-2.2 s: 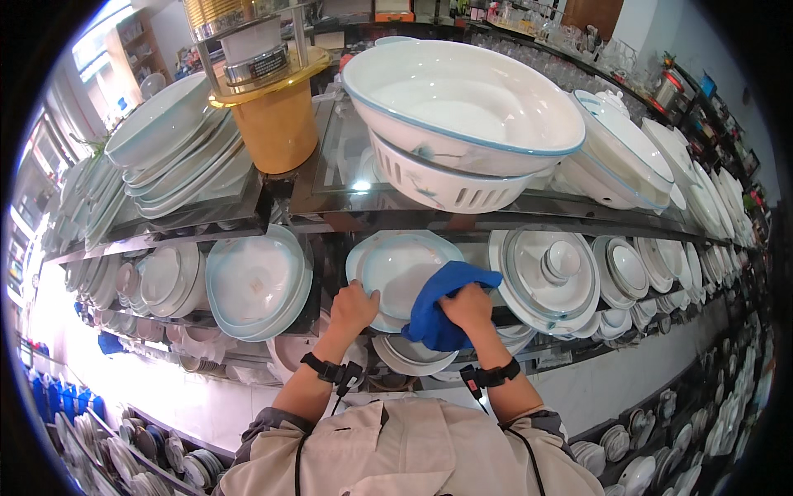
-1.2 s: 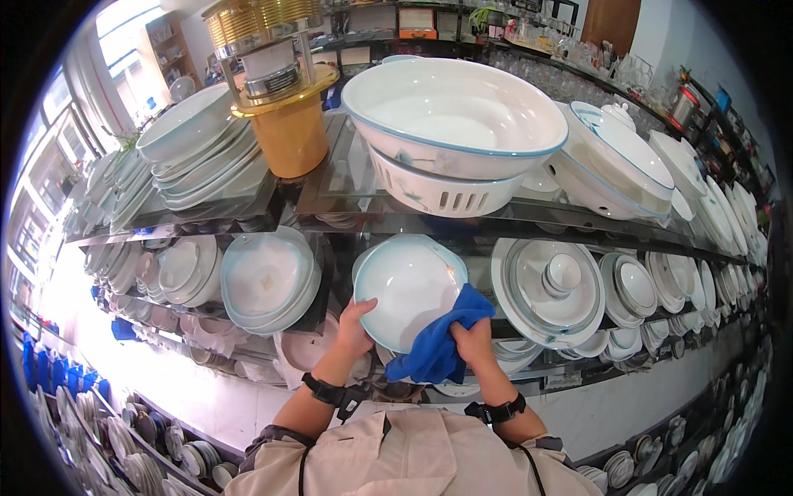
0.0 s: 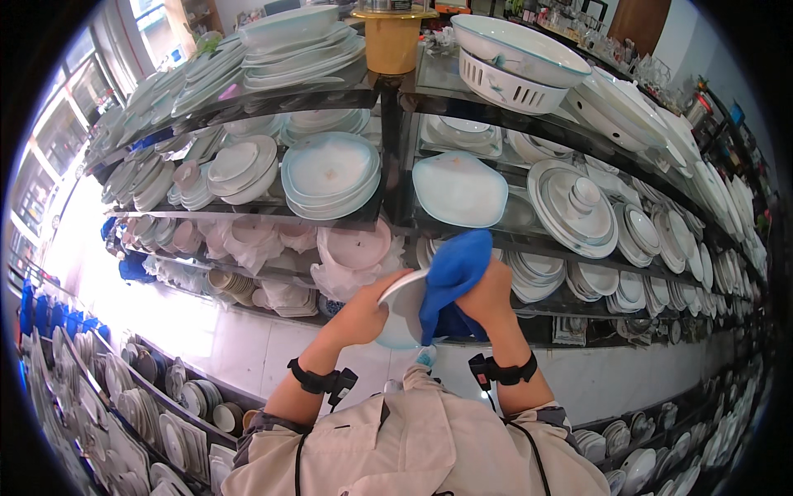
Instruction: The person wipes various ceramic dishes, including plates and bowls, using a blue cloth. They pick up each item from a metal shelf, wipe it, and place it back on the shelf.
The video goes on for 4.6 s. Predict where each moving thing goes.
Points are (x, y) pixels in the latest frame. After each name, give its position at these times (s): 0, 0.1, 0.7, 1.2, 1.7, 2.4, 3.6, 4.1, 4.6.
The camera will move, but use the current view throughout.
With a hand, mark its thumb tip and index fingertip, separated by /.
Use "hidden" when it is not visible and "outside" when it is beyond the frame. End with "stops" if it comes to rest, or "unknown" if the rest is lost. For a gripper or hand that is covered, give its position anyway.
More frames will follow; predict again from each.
blue cloth: (456, 273) (458, 290) (445, 303) (444, 302) (418, 312) (455, 307) (452, 272) (431, 278) (430, 286)
round white plate with light blue rim: (406, 308) (411, 298) (420, 248) (393, 308) (377, 241) (394, 265) (419, 269) (400, 258) (401, 260)
left hand: (381, 308)/(411, 270) (375, 306)/(395, 264) (377, 284)/(367, 245) (375, 269)/(373, 256) (342, 236)/(339, 228) (370, 244)/(372, 239) (400, 298)/(403, 248) (366, 295)/(381, 242) (363, 293)/(385, 248)
right hand: (444, 276)/(453, 259) (458, 269)/(463, 257) (463, 270)/(470, 248) (442, 295)/(439, 279) (410, 308)/(422, 271) (436, 305)/(444, 270) (397, 299)/(391, 280) (419, 309)/(405, 292) (406, 328)/(393, 309)

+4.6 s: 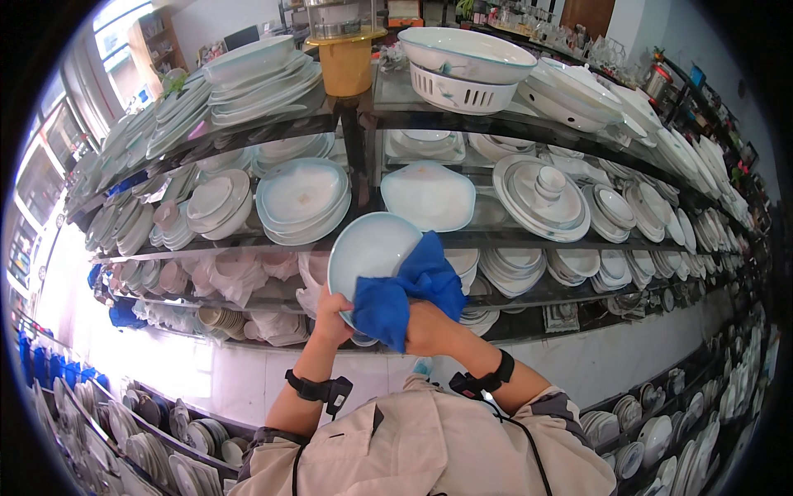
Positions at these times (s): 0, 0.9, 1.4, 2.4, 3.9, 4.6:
blue cloth: (409, 291) (494, 257) (477, 226) (465, 224) (357, 226) (351, 233)
round white plate with light blue rim: (377, 269) (445, 232) (436, 199) (429, 201) (427, 191) (427, 191)
left hand: (346, 307)/(361, 262) (414, 235)/(412, 234) (403, 209)/(392, 201) (398, 208)/(386, 202) (271, 211)/(260, 211) (282, 213)/(270, 214)
right hand: (392, 335)/(377, 318) (488, 240)/(486, 231) (472, 205)/(473, 202) (462, 210)/(468, 213) (350, 206)/(349, 200) (346, 213)/(354, 214)

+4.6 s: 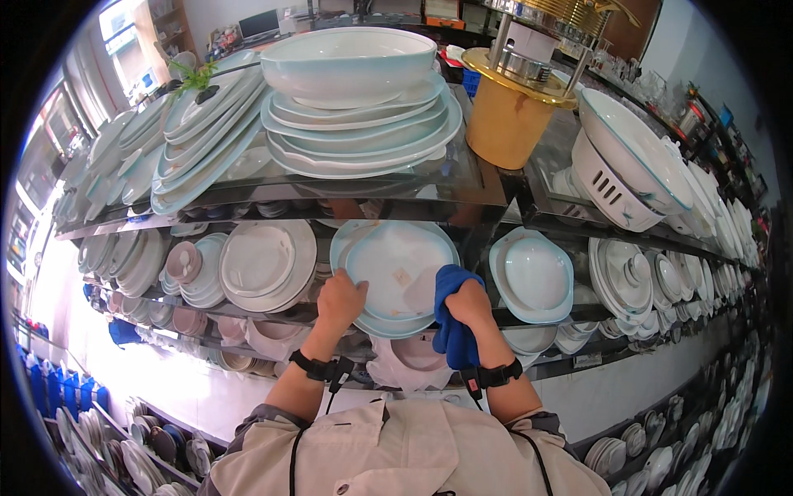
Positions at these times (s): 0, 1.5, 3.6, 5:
blue cloth: (451, 315) (484, 358) (478, 437) (455, 433)
square white plate with light blue rim: (398, 270) (423, 309) (401, 415) (393, 394)
left hand: (364, 285)/(344, 282) (380, 340)/(408, 306) (348, 457)/(377, 407) (331, 437)/(374, 400)
right hand: (448, 291)/(452, 289) (480, 347)/(481, 338) (478, 422)/(486, 394) (467, 400)/(445, 379)

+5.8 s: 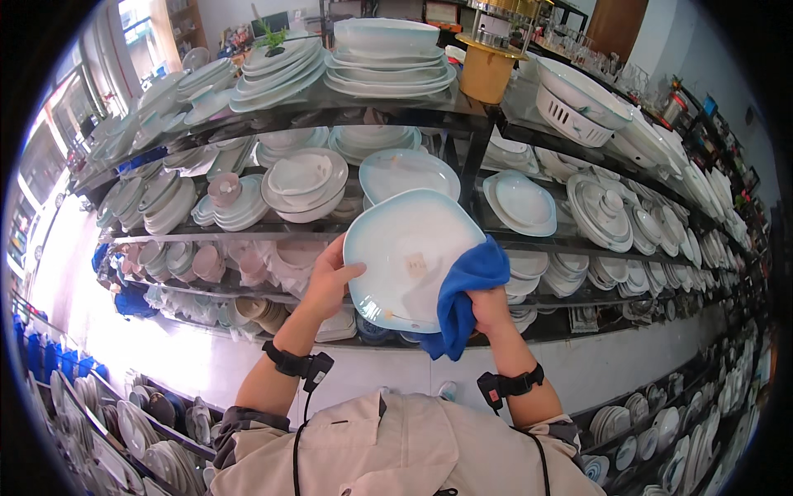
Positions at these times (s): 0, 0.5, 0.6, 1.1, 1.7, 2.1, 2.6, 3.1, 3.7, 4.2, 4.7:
blue cloth: (465, 293) (437, 307) (444, 307) (519, 317) (577, 386) (603, 371) (594, 326) (581, 271) (582, 255) (565, 240) (553, 236)
square white plate with light blue rim: (414, 262) (412, 231) (430, 234) (472, 275) (576, 311) (583, 303) (566, 265) (543, 233) (543, 237) (528, 217) (523, 203)
left hand: (364, 267)/(366, 239) (389, 246)/(378, 247) (402, 252)/(388, 249) (448, 256)/(435, 244) (564, 294)/(551, 287) (572, 283)/(560, 277) (544, 256)/(531, 254) (518, 239)/(505, 230) (526, 222)/(514, 219) (510, 204)/(496, 201) (503, 196)/(486, 195)
right hand: (456, 277)/(457, 259) (425, 313)/(426, 289) (439, 304)/(442, 284) (511, 314)/(512, 296) (606, 306)/(597, 287) (614, 303)/(594, 289) (616, 289)/(594, 276) (585, 250)/(576, 240) (579, 222)/(563, 214) (565, 226)/(557, 226) (552, 220)/(549, 215)

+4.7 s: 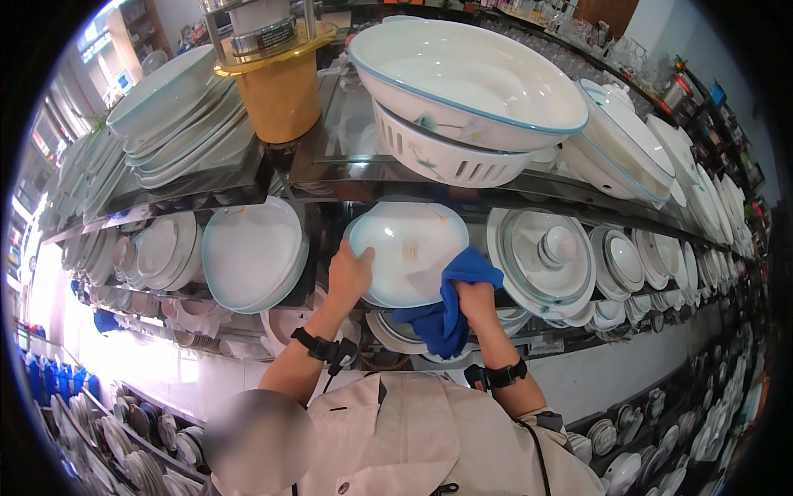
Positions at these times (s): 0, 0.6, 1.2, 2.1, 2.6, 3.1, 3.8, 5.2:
blue cloth: (451, 301) (446, 302) (443, 300) (460, 312) (515, 332) (576, 315) (604, 297) (542, 367)
small white bowl with blue rim: (559, 246) (559, 246) (559, 246) (559, 246) (559, 246) (559, 246) (554, 241) (545, 359)
left hand: (371, 251)/(353, 247) (368, 254)/(346, 254) (370, 252)/(347, 248) (371, 244)/(350, 237) (395, 247)/(379, 233) (536, 279)/(538, 236) (560, 264)/(551, 218) (526, 364)/(573, 342)
right hand: (453, 277)/(452, 268) (439, 279)/(442, 274) (441, 280)/(445, 275) (469, 290)/(469, 283) (536, 301)/(541, 288) (617, 278)/(600, 270) (634, 271)/(619, 261) (543, 347)/(547, 333)

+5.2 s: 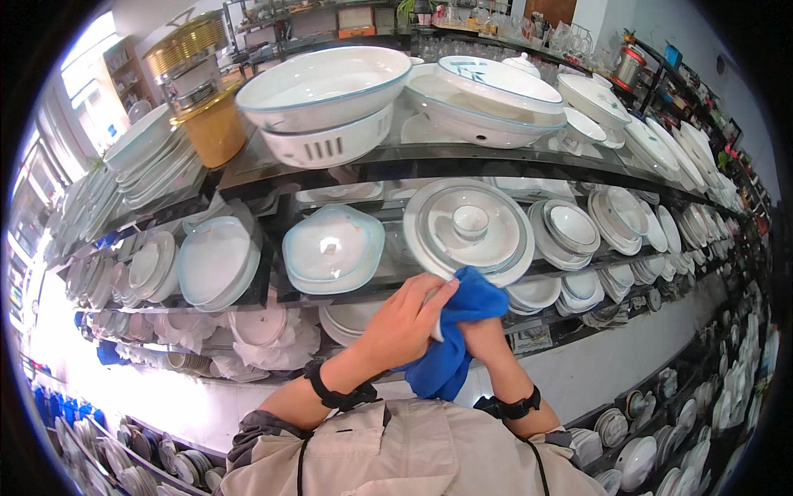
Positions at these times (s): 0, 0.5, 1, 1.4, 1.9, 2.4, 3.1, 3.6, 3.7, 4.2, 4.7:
blue cloth: (456, 330) (423, 386) (427, 411) (509, 409) (533, 423) (555, 392) (532, 375) (458, 404) (438, 411) (378, 407) (408, 322)
small white bowl with blue rim: (435, 310) (376, 399) (391, 429) (478, 425) (555, 405) (565, 381) (509, 397) (403, 416) (385, 423) (322, 407) (333, 321)
left hand: (423, 321)/(456, 285) (388, 432)/(391, 362) (384, 426)/(386, 360) (488, 404)/(480, 358) (547, 419)/(555, 379) (550, 400)/(576, 366) (521, 418)/(501, 371) (431, 444)/(394, 384) (411, 445)/(377, 394) (364, 435)/(312, 378) (356, 346)/(317, 292)
right hand: (454, 309)/(453, 293) (405, 375)/(405, 361) (394, 417)/(396, 396) (479, 416)/(487, 394) (530, 390)/(524, 365) (549, 373)/(545, 351) (542, 356)/(529, 345) (460, 396)/(444, 366) (431, 400)/(423, 371) (369, 391)/(369, 362) (407, 306)/(407, 286)

